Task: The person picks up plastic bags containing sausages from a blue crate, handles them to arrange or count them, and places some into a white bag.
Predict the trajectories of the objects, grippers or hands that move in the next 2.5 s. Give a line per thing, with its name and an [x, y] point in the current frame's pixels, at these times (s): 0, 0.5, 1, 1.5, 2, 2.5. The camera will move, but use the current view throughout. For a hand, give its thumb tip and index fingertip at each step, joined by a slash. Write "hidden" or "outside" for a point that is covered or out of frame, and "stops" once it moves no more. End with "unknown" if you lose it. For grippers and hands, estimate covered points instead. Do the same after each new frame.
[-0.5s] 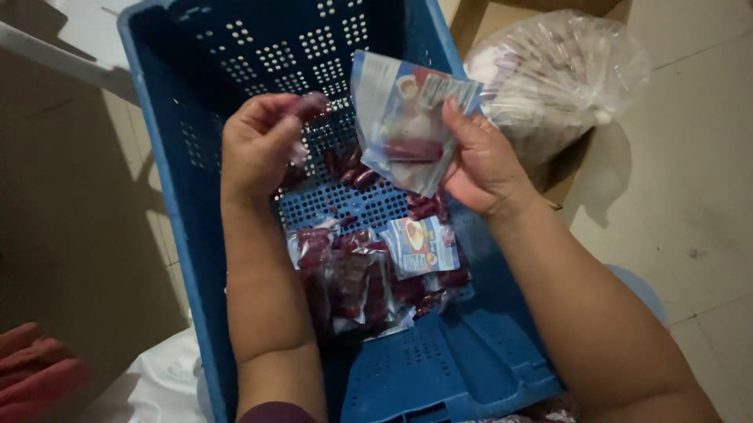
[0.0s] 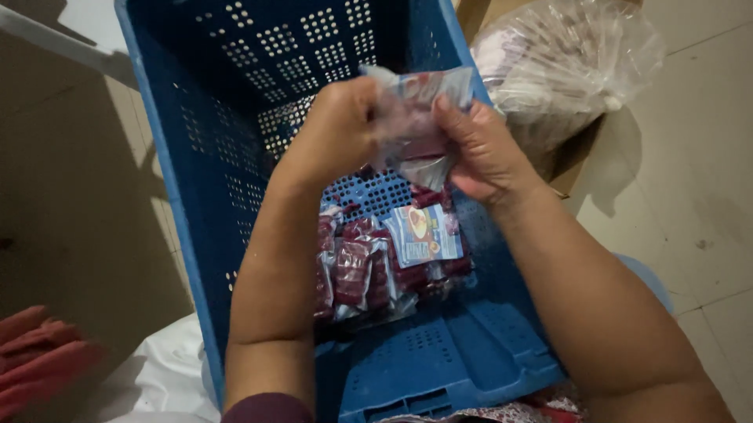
clear sausage pouch with blue label: [416, 123] [434, 100] [432, 98] [413, 110] [408, 122] [429, 111]
dark red sausage: hidden hidden [332, 146] [334, 83] [396, 118] hidden
left hand: [419, 127]/[400, 129] [334, 100]/[333, 85] [339, 152]/[332, 153] [331, 86]/[322, 64] [402, 106]/[386, 109] [358, 86]/[335, 87]
right hand: [434, 103]/[419, 94] [479, 75]/[451, 67] [462, 81]/[445, 70] [463, 68]/[422, 68] [419, 92]/[403, 97] [448, 82]/[434, 76]

